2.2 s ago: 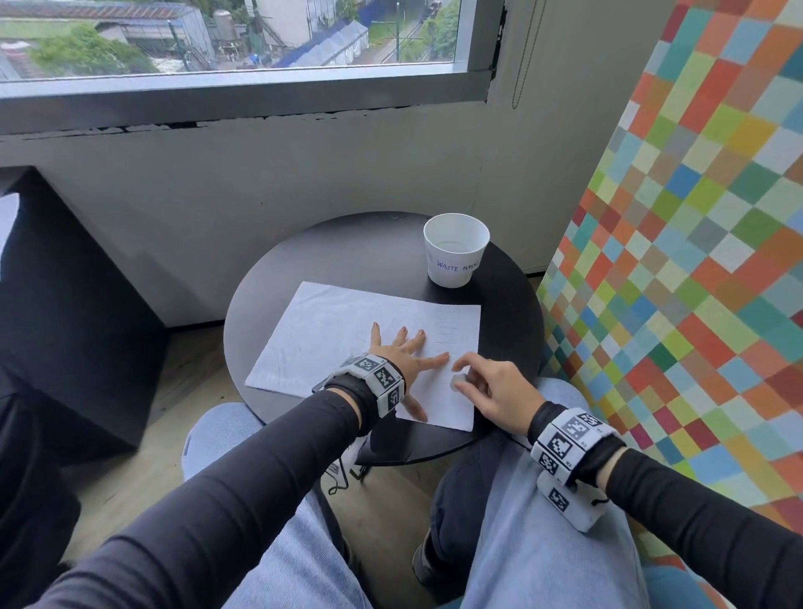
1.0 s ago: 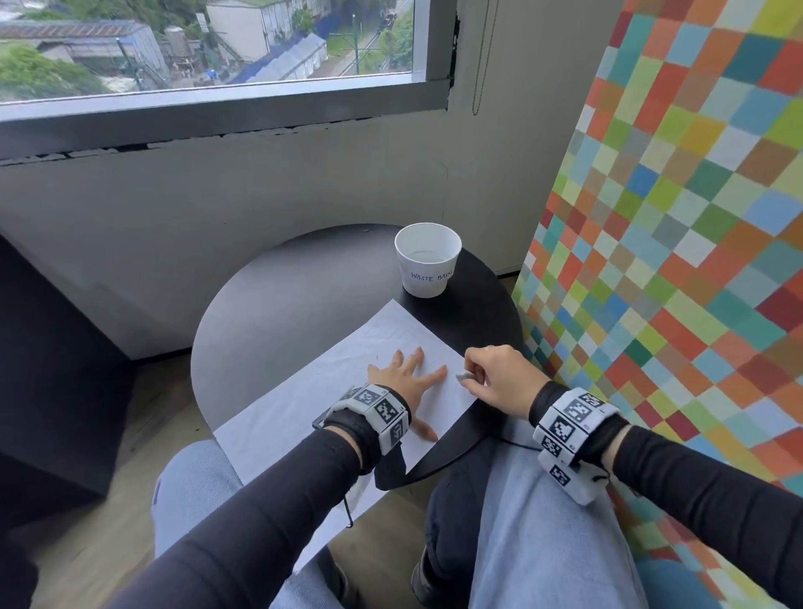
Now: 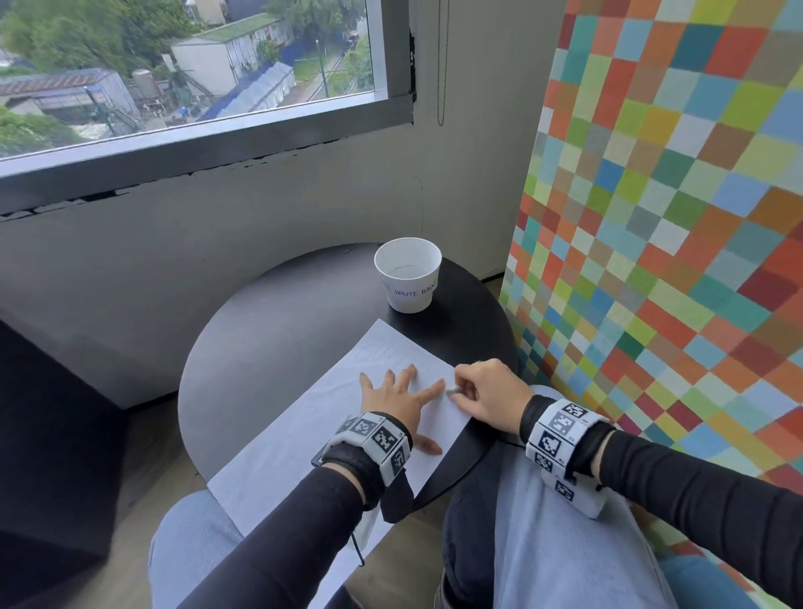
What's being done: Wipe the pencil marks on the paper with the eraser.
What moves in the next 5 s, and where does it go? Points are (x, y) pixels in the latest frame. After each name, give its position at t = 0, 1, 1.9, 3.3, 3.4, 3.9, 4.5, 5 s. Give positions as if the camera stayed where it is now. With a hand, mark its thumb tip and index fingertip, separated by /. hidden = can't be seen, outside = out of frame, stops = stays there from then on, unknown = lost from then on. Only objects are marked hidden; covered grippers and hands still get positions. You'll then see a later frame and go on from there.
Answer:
small white eraser: (452, 393) (447, 410) (447, 431) (446, 405) (439, 417) (443, 400) (453, 390) (448, 393)
left hand: (439, 449)/(442, 377) (438, 451)/(441, 375) (438, 452)/(441, 374) (436, 456)/(439, 376) (436, 460)/(440, 376) (436, 463)/(434, 373) (438, 463)/(416, 366) (410, 492)/(426, 389)
right hand: (448, 401)/(460, 400) (447, 412)/(460, 413) (444, 429)/(460, 427) (445, 407)/(460, 408) (438, 428)/(451, 429) (441, 407)/(455, 408) (451, 393)/(466, 395) (446, 398)/(453, 395)

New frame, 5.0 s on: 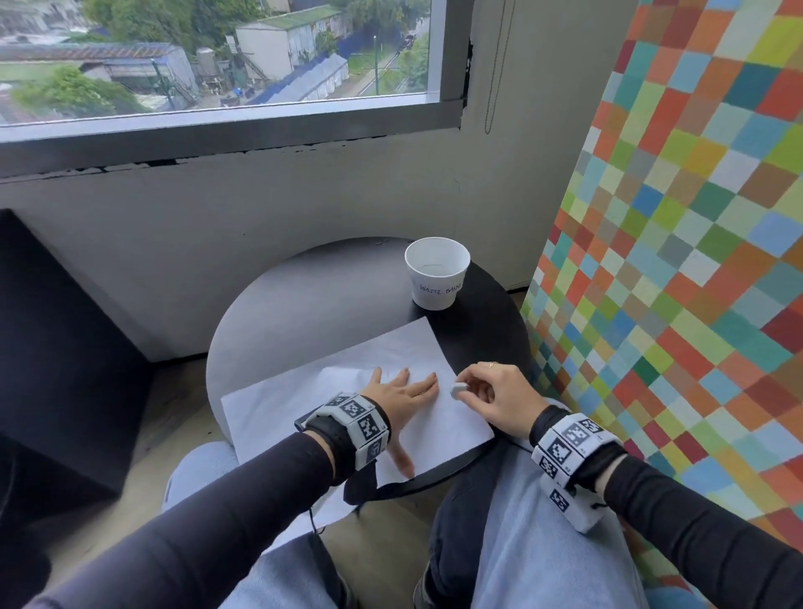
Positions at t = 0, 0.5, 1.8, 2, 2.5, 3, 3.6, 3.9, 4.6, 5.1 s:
small white eraser: (458, 389) (452, 423) (440, 418) (443, 409) (430, 436) (429, 412) (433, 411) (437, 403) (439, 430) (447, 405)
left hand: (409, 477)/(438, 383) (417, 463)/(440, 386) (431, 468)/(434, 374) (431, 467)/(435, 374) (434, 463)/(423, 367) (427, 465)/(422, 367) stops
right hand: (456, 394)/(462, 392) (449, 429)/(460, 426) (435, 432)/(442, 427) (439, 418)/(446, 412) (427, 444)/(433, 436) (427, 419)/(432, 414) (430, 417)/(435, 413) (432, 411)/(437, 407) (438, 429)/(440, 424) (446, 412)/(450, 410)

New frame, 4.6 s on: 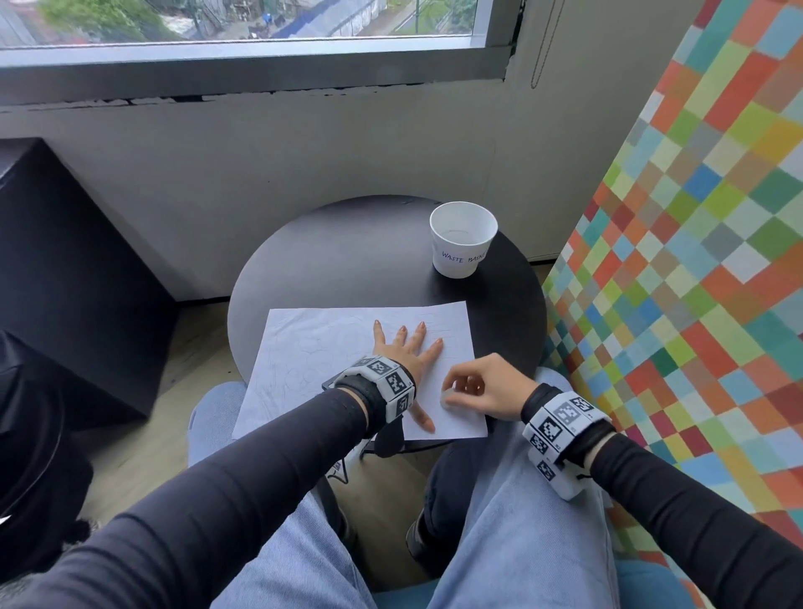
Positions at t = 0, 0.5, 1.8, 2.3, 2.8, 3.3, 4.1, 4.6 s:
white sheet of paper: (361, 369) (362, 369) (361, 369) (361, 368) (368, 346) (367, 338) stops
small white eraser: (447, 397) (457, 374) (462, 379) (463, 376) (457, 376) (448, 384) (452, 375) (459, 365)
left hand: (430, 430)/(436, 334) (430, 431)/(436, 335) (430, 430)/(436, 334) (429, 430)/(437, 334) (391, 420)/(442, 340) (430, 423)/(450, 336) stops
right hand: (445, 395)/(448, 391) (455, 380)/(459, 378) (460, 383)/(464, 382) (462, 383)/(464, 382) (454, 378)/(459, 377) (446, 389)/(455, 386) (448, 381)/(458, 379) (457, 364)/(466, 361)

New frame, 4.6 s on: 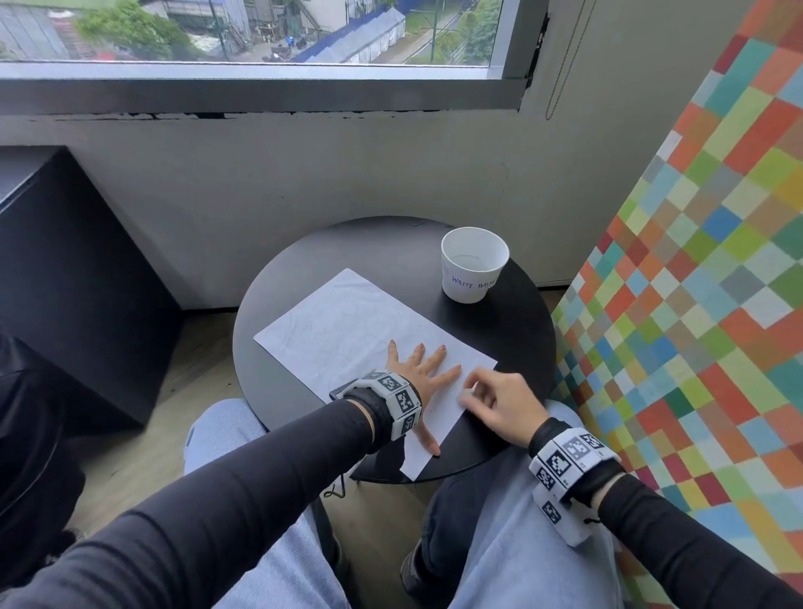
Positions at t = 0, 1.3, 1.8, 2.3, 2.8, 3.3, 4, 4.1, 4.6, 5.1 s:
white sheet of paper: (374, 362) (380, 369) (380, 370) (379, 370) (378, 370) (374, 367) (376, 368) (376, 368) (376, 379) (380, 382)
small white eraser: (465, 394) (466, 416) (481, 399) (489, 395) (484, 410) (485, 406) (489, 396) (488, 395) (480, 418) (485, 416)
left hand: (433, 453)/(457, 361) (452, 455)/(469, 374) (452, 456)/(469, 373) (452, 455)/(470, 373) (452, 455)/(471, 374) (481, 429)/(480, 377) (480, 428)/(479, 377) (480, 428)/(479, 377) (475, 423)/(465, 402) (462, 425)/(469, 399)
right hand: (464, 393)/(473, 390) (466, 419)/(471, 412) (474, 410)/(480, 407) (484, 399)/(490, 398) (483, 406)/(489, 406) (483, 408)/(493, 406) (486, 398)/(496, 399) (486, 396)/(496, 397) (478, 418)/(489, 415) (482, 415)/(493, 414)

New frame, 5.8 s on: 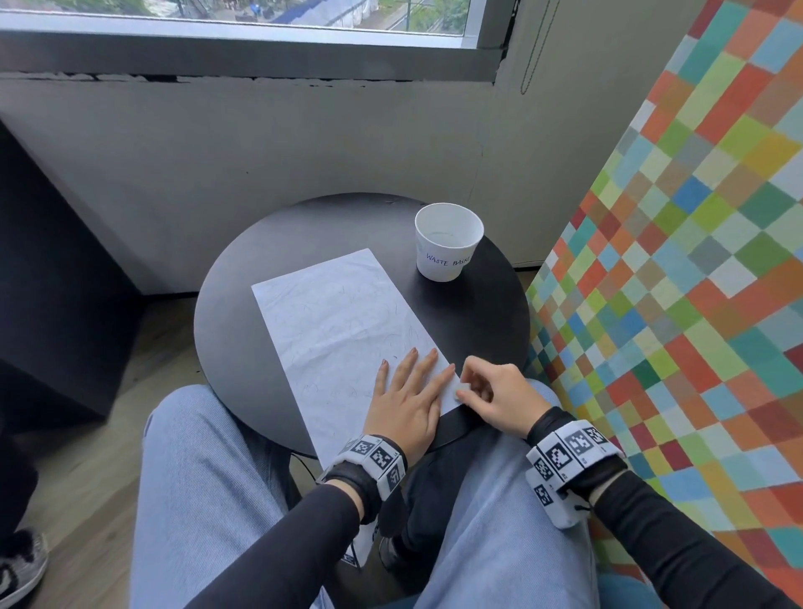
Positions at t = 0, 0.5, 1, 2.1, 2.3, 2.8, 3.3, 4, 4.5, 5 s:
right hand: (457, 395)/(467, 393) (461, 392)/(471, 393) (465, 390)/(474, 392) (474, 379)/(481, 382) (474, 385)/(481, 390) (473, 388)/(481, 391) (471, 387)/(480, 391) (471, 384)/(479, 388) (469, 382)/(479, 386) (465, 379)/(476, 383)

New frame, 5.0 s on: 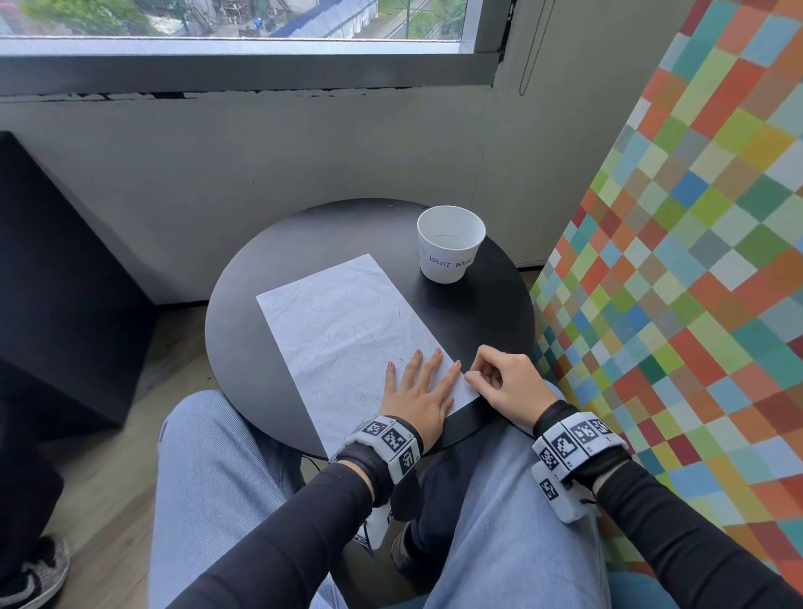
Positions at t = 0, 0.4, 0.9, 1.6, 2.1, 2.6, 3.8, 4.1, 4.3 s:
small white eraser: (468, 375) (464, 379) (469, 371) (461, 390) (460, 390) (454, 396) (446, 395) (447, 393) (457, 382)
left hand: (449, 393)/(456, 358) (449, 394)/(456, 359) (449, 392)/(456, 357) (448, 394)/(455, 358) (449, 395)/(459, 359) (439, 406)/(455, 363) (441, 414)/(453, 359) stops
right hand: (471, 379)/(481, 382) (468, 380)/(479, 384) (470, 373)/(479, 378) (462, 382)/(471, 384) (458, 388)/(465, 390) (458, 386)/(468, 385) (448, 389)/(459, 388) (446, 394)/(457, 393) (456, 383)/(468, 382)

